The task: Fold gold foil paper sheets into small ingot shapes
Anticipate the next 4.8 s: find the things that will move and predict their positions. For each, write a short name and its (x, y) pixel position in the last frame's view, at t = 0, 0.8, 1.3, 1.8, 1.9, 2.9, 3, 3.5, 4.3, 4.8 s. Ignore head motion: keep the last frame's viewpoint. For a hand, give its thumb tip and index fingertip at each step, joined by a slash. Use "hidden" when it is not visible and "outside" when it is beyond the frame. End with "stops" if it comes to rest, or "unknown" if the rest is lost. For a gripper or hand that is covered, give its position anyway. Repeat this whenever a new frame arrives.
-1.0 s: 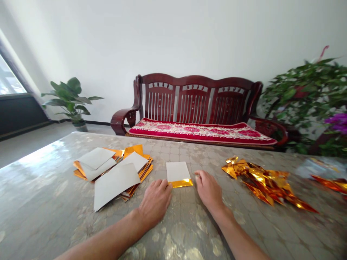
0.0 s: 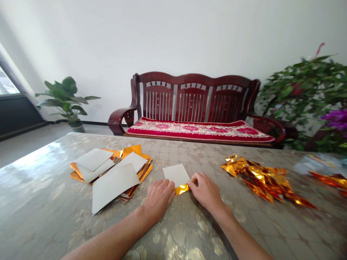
gold foil paper sheet with white back: (177, 178) (170, 184) (177, 173) (178, 175) stops
left hand: (174, 190)/(171, 192) (173, 180)/(179, 172) (173, 185)/(175, 173) (173, 182)/(172, 188) (171, 181)/(170, 188) (168, 181)/(165, 186) (169, 180)/(165, 186) (169, 182)/(164, 186) (169, 182)/(164, 184) (172, 194)/(174, 194)
right hand: (191, 181)/(193, 184) (182, 183)/(179, 173) (186, 180)/(183, 182) (183, 184)/(181, 187) (184, 184)/(182, 187) (181, 185)/(186, 189) (182, 185)/(187, 189) (184, 183)/(188, 189) (184, 185)/(189, 190) (180, 188)/(179, 190)

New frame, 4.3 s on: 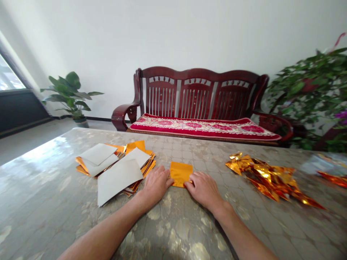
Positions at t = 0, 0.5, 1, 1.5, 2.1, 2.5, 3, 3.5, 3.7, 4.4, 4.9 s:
left hand: (172, 178)/(167, 180) (175, 190)/(177, 189) (167, 193)/(170, 190) (171, 193)/(172, 194) (172, 188)/(173, 187) (171, 185)/(172, 186) (176, 179)/(174, 179) (175, 174)/(170, 180) (173, 174)/(170, 180) (171, 170)/(173, 169) (179, 174)/(179, 171)
right hand: (188, 181)/(192, 186) (183, 184)/(182, 186) (197, 187)/(190, 193) (190, 182)/(188, 181) (189, 181)/(190, 182) (188, 182)/(189, 181) (189, 175)/(190, 179) (189, 174)/(191, 179) (189, 176)/(189, 180) (189, 171)/(189, 174) (179, 183)/(175, 171)

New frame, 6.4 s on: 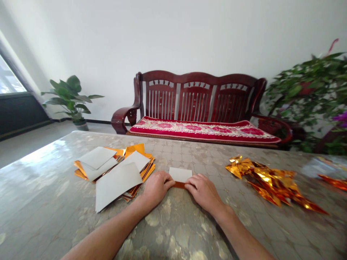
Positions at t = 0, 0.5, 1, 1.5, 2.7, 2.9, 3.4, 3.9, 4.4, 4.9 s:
gold foil paper sheet with white back: (180, 178) (180, 178) (179, 178) (179, 179) (180, 178) (180, 179) (182, 179) (180, 192) stops
left hand: (173, 181)/(171, 185) (171, 178)/(168, 183) (169, 178)/(165, 183) (169, 180)/(166, 184) (172, 197)/(178, 187) (171, 198)/(177, 186) (171, 193)/(173, 186) (170, 182)/(178, 175) (171, 181)/(176, 172) (171, 181)/(176, 170)
right hand: (186, 183)/(186, 188) (188, 184)/(188, 187) (188, 183)/(187, 185) (187, 184)/(187, 185) (185, 191)/(183, 192) (190, 194)/(186, 192) (196, 195)/(189, 193) (190, 187)/(179, 188) (187, 187)/(176, 186) (187, 186)/(175, 183)

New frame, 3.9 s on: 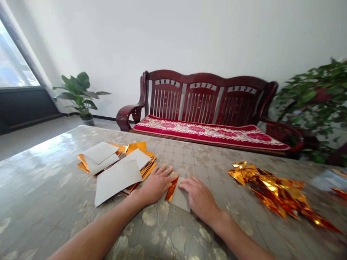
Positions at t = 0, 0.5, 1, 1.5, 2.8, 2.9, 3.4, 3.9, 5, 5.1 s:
gold foil paper sheet with white back: (179, 194) (178, 193) (177, 193) (178, 193) (179, 184) (179, 183) stops
left hand: (170, 183)/(178, 176) (171, 182)/(177, 173) (171, 182)/(177, 171) (170, 182)/(177, 170) (173, 192)/(174, 191) (174, 188)/(173, 191) (173, 181)/(170, 185) (168, 179)/(170, 178) (166, 178)/(168, 178) (170, 179)/(170, 182)
right hand: (190, 190)/(179, 190) (187, 189)/(175, 187) (187, 188)/(175, 184) (185, 188)/(175, 184) (185, 189)/(185, 188) (185, 192)/(184, 183) (188, 179)/(188, 184) (187, 180)/(187, 183) (187, 179)/(186, 180) (187, 179)/(186, 179)

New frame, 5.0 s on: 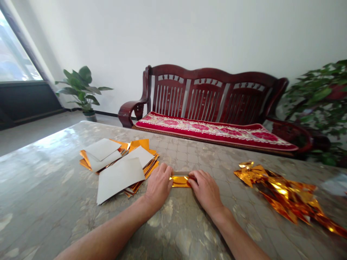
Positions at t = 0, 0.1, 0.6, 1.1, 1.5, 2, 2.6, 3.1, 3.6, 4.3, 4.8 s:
gold foil paper sheet with white back: (180, 181) (181, 181) (182, 178) (184, 180) (181, 181) (181, 180) (187, 181) stops
left hand: (170, 177)/(172, 177) (174, 178)/(174, 181) (185, 194)/(193, 187) (184, 203)/(186, 187) (184, 206)/(184, 184) (179, 205)/(177, 185) (179, 189)/(180, 193) (180, 188)/(177, 189) (173, 183)/(181, 184) (173, 185)/(182, 185) (174, 184)/(183, 186)
right hand: (191, 178)/(190, 179) (191, 179)/(190, 179) (191, 178)/(193, 176) (193, 177)/(194, 176) (190, 185)/(183, 182) (188, 200)/(188, 182) (190, 190)/(187, 189) (191, 187)/(189, 192) (187, 184)/(185, 186) (191, 184)/(190, 188) (189, 182)/(189, 187)

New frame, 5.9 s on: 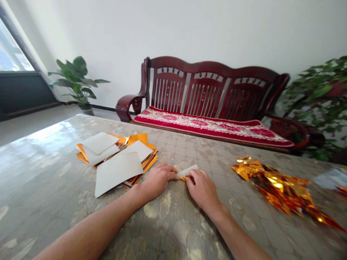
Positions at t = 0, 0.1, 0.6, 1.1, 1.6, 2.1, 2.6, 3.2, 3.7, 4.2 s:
left hand: (171, 177)/(180, 180) (171, 177)/(181, 181) (173, 179)/(180, 182) (176, 185)/(179, 186) (177, 190)/(179, 187) (176, 191)/(180, 187) (176, 191)/(181, 187) (176, 191)/(183, 186) (178, 191)/(181, 187) (180, 188)/(185, 186)

